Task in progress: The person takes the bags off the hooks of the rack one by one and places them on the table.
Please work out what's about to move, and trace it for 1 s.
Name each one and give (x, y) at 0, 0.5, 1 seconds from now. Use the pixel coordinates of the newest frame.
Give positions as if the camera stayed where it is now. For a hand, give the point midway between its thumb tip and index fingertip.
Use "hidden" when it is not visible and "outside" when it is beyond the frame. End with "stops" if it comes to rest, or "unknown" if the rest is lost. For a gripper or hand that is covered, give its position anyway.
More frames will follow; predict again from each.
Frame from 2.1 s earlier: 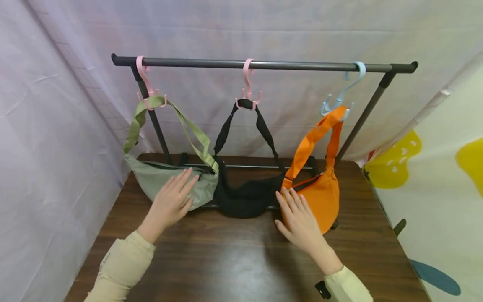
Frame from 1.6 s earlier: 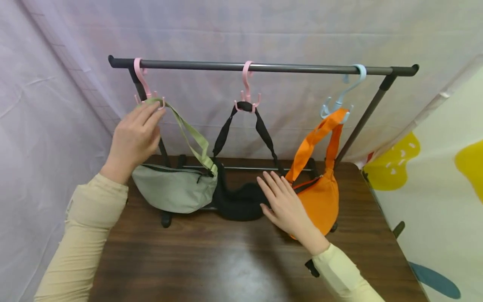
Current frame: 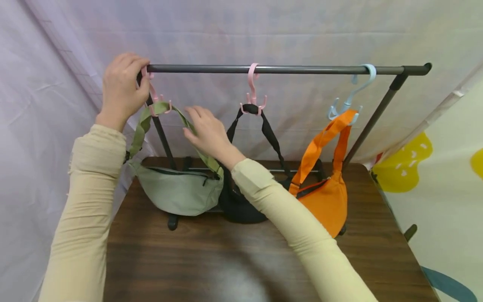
right hand: (193, 118) (187, 114) (189, 104)

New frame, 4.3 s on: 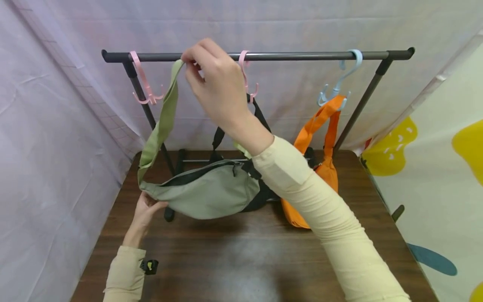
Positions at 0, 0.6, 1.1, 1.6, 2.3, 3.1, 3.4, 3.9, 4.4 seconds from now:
sage green shoulder bag: (210, 194) (212, 202) (206, 214) (200, 216) (198, 214) (189, 217) (185, 223) (171, 235) (155, 250)
left hand: (173, 192) (173, 198) (164, 199) (157, 200) (156, 201) (142, 206) (142, 210) (130, 222) (113, 231)
right hand: (197, 65) (218, 77) (230, 113) (232, 141) (229, 152) (253, 192) (251, 199) (239, 212) (221, 228)

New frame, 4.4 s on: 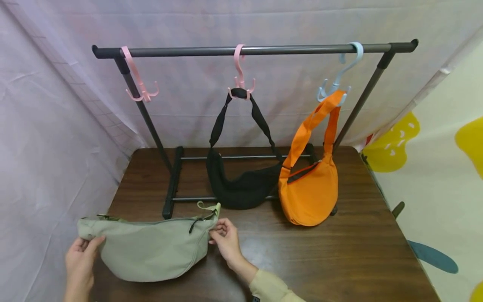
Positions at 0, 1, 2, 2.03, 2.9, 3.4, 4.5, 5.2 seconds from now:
sage green shoulder bag: (152, 249) (148, 234) (150, 235) (151, 235) (158, 236) stops
left hand: (111, 229) (118, 210) (118, 208) (118, 207) (185, 133) (235, 68) (247, 58) (247, 58)
right hand: (219, 227) (207, 218) (212, 220) (213, 220) (255, 171) (260, 157) (262, 134) (261, 109)

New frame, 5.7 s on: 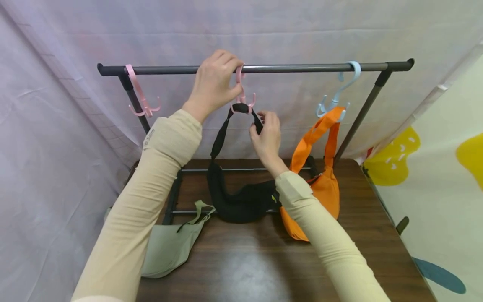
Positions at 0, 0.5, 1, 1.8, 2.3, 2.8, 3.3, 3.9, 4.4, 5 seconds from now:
black shoulder bag: (242, 205) (242, 204) (244, 205) (249, 202) (245, 186) (245, 208) (248, 209) (248, 205) (247, 208) (235, 223)
left hand: (247, 74) (246, 74) (247, 73) (250, 75) (249, 74) (229, 92) (212, 163) (218, 191) (214, 194) (194, 198)
right hand: (263, 120) (267, 120) (270, 108) (255, 89) (255, 88) (252, 81) (260, 78) (261, 78) (274, 84) (273, 116)

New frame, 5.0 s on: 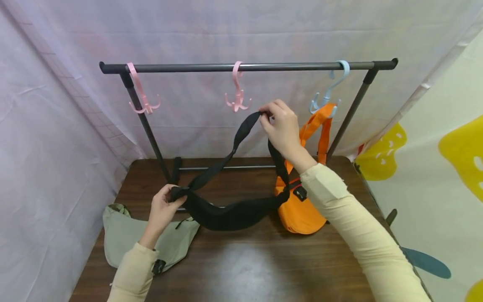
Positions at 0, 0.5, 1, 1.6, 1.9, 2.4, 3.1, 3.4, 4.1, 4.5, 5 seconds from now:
black shoulder bag: (233, 216) (225, 215) (223, 211) (220, 205) (215, 200) (215, 196) (219, 207) (224, 213) (230, 241) stops
left hand: (193, 193) (186, 192) (185, 190) (182, 187) (176, 187) (174, 185) (177, 190) (182, 194) (194, 213) (199, 213) (202, 211)
right hand: (269, 113) (259, 150) (254, 165) (257, 159) (274, 160) (267, 181) (270, 186) (274, 190) (280, 213) (281, 219) (281, 219)

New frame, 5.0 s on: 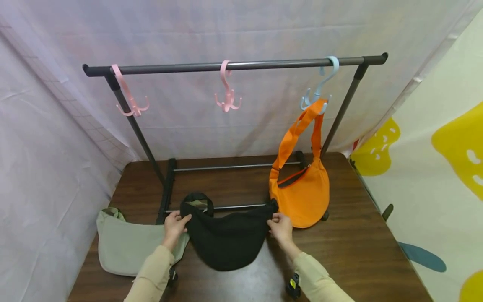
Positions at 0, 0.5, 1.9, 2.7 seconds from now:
left hand: (196, 212) (197, 212) (293, 100) (341, 69)
right hand: (276, 218) (275, 220) (331, 152) (329, 155)

